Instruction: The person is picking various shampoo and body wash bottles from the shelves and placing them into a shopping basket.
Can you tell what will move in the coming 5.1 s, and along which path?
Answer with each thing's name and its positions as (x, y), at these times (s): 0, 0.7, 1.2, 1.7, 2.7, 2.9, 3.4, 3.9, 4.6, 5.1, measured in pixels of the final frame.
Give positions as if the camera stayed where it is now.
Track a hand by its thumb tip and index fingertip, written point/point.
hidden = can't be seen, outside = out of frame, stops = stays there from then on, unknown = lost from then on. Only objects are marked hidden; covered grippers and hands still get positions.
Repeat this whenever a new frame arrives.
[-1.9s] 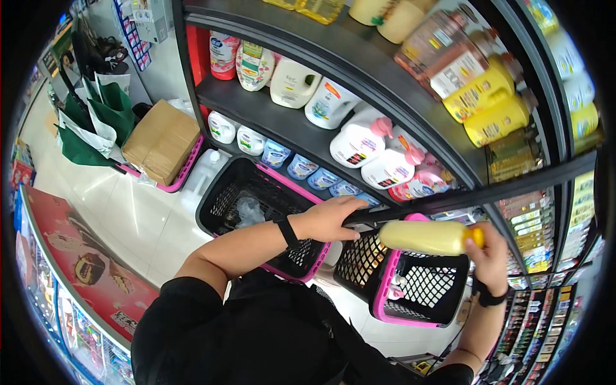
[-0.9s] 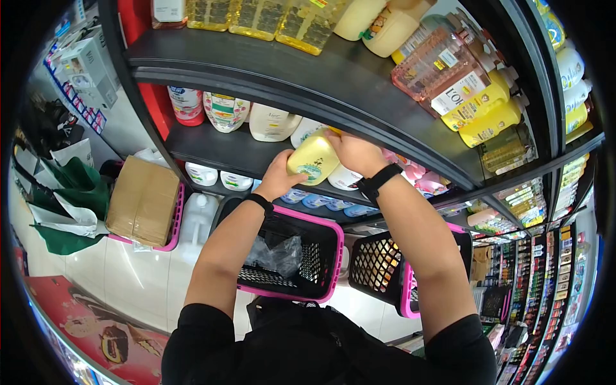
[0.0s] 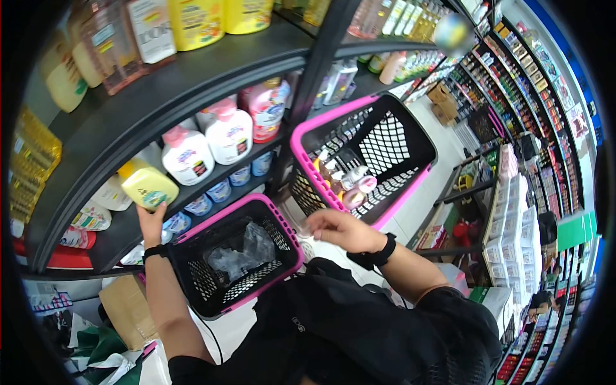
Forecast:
white pump bottle: (354, 176) (359, 173) (350, 172) (351, 172) (173, 255) (125, 255) (111, 228) (118, 220) (120, 212) (120, 212)
left hand: (163, 202)/(147, 192) (271, 317)/(271, 321) (273, 303)/(263, 307) (272, 311)/(266, 315) (196, 272)/(161, 252) (146, 261)/(119, 256) (131, 230)/(114, 224) (134, 227)/(118, 220) (227, 310)/(218, 310) (260, 300)/(255, 300)
right hand: (316, 236)/(306, 225) (358, 174)/(353, 164) (352, 165)/(356, 161) (352, 167)/(356, 162) (158, 241)/(160, 226) (116, 256)/(115, 238) (93, 228)/(95, 213) (95, 209)/(98, 202) (321, 219)/(315, 206) (375, 192)/(365, 182)

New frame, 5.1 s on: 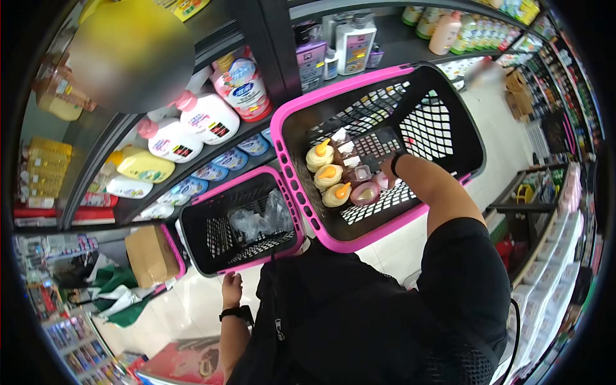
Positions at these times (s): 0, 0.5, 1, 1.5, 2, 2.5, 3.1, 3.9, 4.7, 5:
pale pink pump bottle: (382, 180) (382, 169) (379, 161) (355, 154) (145, 264) (108, 223) (108, 203) stops
left hand: (238, 274)/(236, 272) (258, 305)/(264, 308) (255, 300)/(252, 300) (229, 250)/(225, 245) (170, 283)/(148, 255) (128, 228)/(113, 220) (125, 208)/(115, 201) (125, 218)/(121, 219) (226, 308)/(229, 312) (223, 286)/(221, 289)
right hand: (394, 190)/(388, 173) (382, 161)/(387, 153) (381, 156)/(386, 149) (388, 120)/(409, 118) (113, 262)/(116, 254) (88, 236)/(91, 227) (83, 204)/(83, 195) (249, 250)/(252, 236) (358, 194)/(359, 189) (366, 200)/(366, 192)

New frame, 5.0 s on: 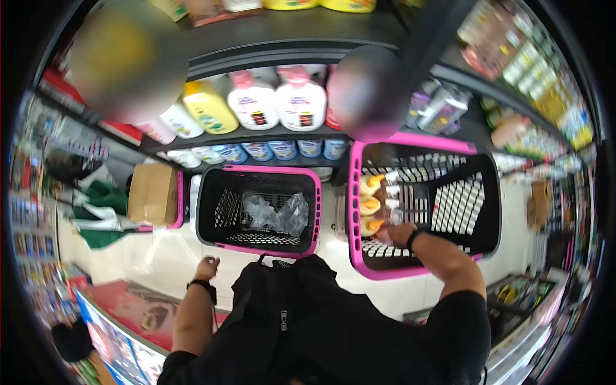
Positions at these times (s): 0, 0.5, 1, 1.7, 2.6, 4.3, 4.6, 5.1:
pink and red bottle with gold pump: (384, 234) (413, 236) (207, 178) (132, 142) (121, 134) (130, 131) stops
left hand: (219, 259)/(214, 261) (228, 234)/(225, 232) (204, 211)/(207, 182) (141, 159)/(130, 153) (128, 144)/(117, 138) (220, 254)/(218, 253) (250, 239)/(247, 243) (242, 269)/(238, 270)
right hand: (390, 241)/(391, 235) (437, 235)/(445, 228) (173, 168)/(185, 159) (104, 141)/(109, 134) (103, 122)/(107, 117) (402, 258)/(406, 252) (416, 258)/(428, 245) (416, 257)/(419, 249)

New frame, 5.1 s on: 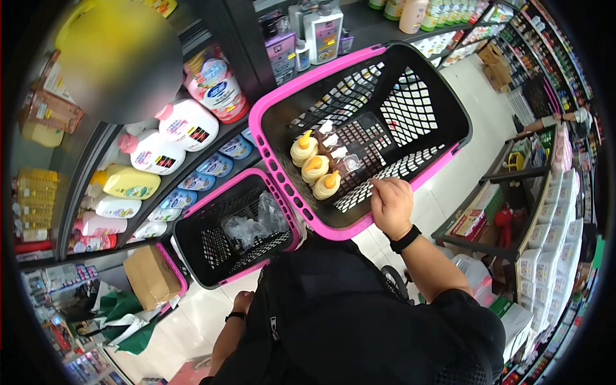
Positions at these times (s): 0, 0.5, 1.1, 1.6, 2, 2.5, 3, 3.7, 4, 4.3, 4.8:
clear pink bottle with clear pump: (349, 165) (349, 165) (349, 165) (342, 169) (344, 175) (254, 203) (130, 297) (47, 263) (34, 236) (34, 242) (35, 247)
left hand: (251, 291)/(250, 293) (259, 285)/(257, 286) (257, 287)/(255, 289) (277, 324)/(281, 329) (260, 298)/(262, 301) (223, 248)/(208, 230) (173, 292)/(152, 264) (70, 276)/(51, 255) (47, 268)/(38, 263) (37, 262)/(34, 267) (40, 257)/(42, 250)
right hand: (377, 190)/(374, 181) (375, 192)/(372, 187) (352, 148)/(350, 140) (352, 172)/(346, 156) (350, 173)/(346, 160) (322, 185)/(288, 142) (121, 316)/(94, 289) (62, 279)/(45, 248) (46, 246)/(32, 220) (42, 248)/(30, 227) (42, 254)/(32, 233)

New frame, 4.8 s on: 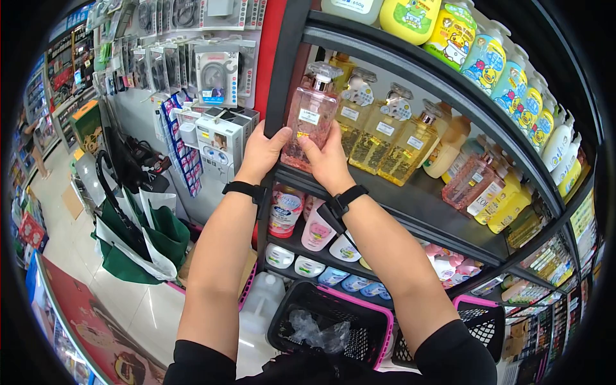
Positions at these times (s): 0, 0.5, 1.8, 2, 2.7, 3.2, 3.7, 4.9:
pink L'Oreal bottle with white pump: (443, 342) (443, 342) (443, 342) (436, 341) (461, 339) (482, 336) (412, 280) (343, 138)
left hand: (289, 128)/(282, 127) (289, 127)/(280, 124) (271, 322)/(266, 328) outside (335, 346)/(330, 346) (454, 350)/(463, 325) (398, 313)/(393, 288) (291, 138)/(284, 126)
right hand: (302, 139)/(325, 118) (297, 145)/(323, 124) (452, 340)/(454, 333) (436, 346)/(436, 339) (467, 339)/(469, 335) (501, 338)/(505, 330) (392, 309)/(395, 278) (333, 160)/(349, 135)

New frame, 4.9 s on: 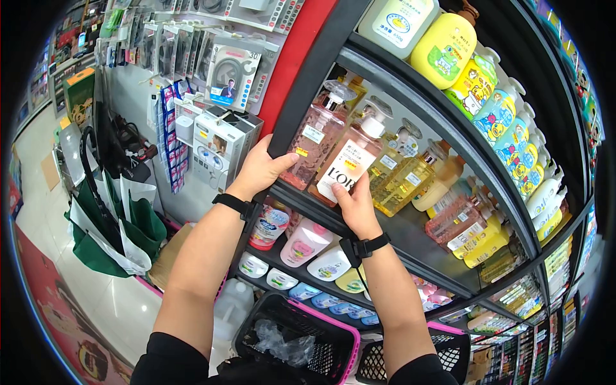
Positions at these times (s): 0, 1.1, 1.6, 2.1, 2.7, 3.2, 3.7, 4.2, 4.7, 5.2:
pink L'Oreal bottle with white pump: hidden hidden hidden (407, 355) (410, 359) (478, 347) (407, 339) (410, 220) (383, 188) (375, 184)
left hand: (296, 156)/(289, 142) (273, 142)/(265, 137) (277, 160)/(259, 152) outside (284, 366)/(276, 365) (434, 365)/(444, 339) (389, 359)/(392, 333) (281, 308)/(276, 294) (201, 360)/(192, 358) (225, 325)/(221, 331)
right hand: (333, 185)/(352, 162) (343, 232)/(367, 207) (413, 356)/(415, 350) (408, 358)/(412, 353) (413, 357)/(415, 354) (483, 356)/(487, 346) (420, 359)/(432, 318) (395, 236)/(407, 213) (370, 203)/(379, 182) (362, 204)/(373, 181)

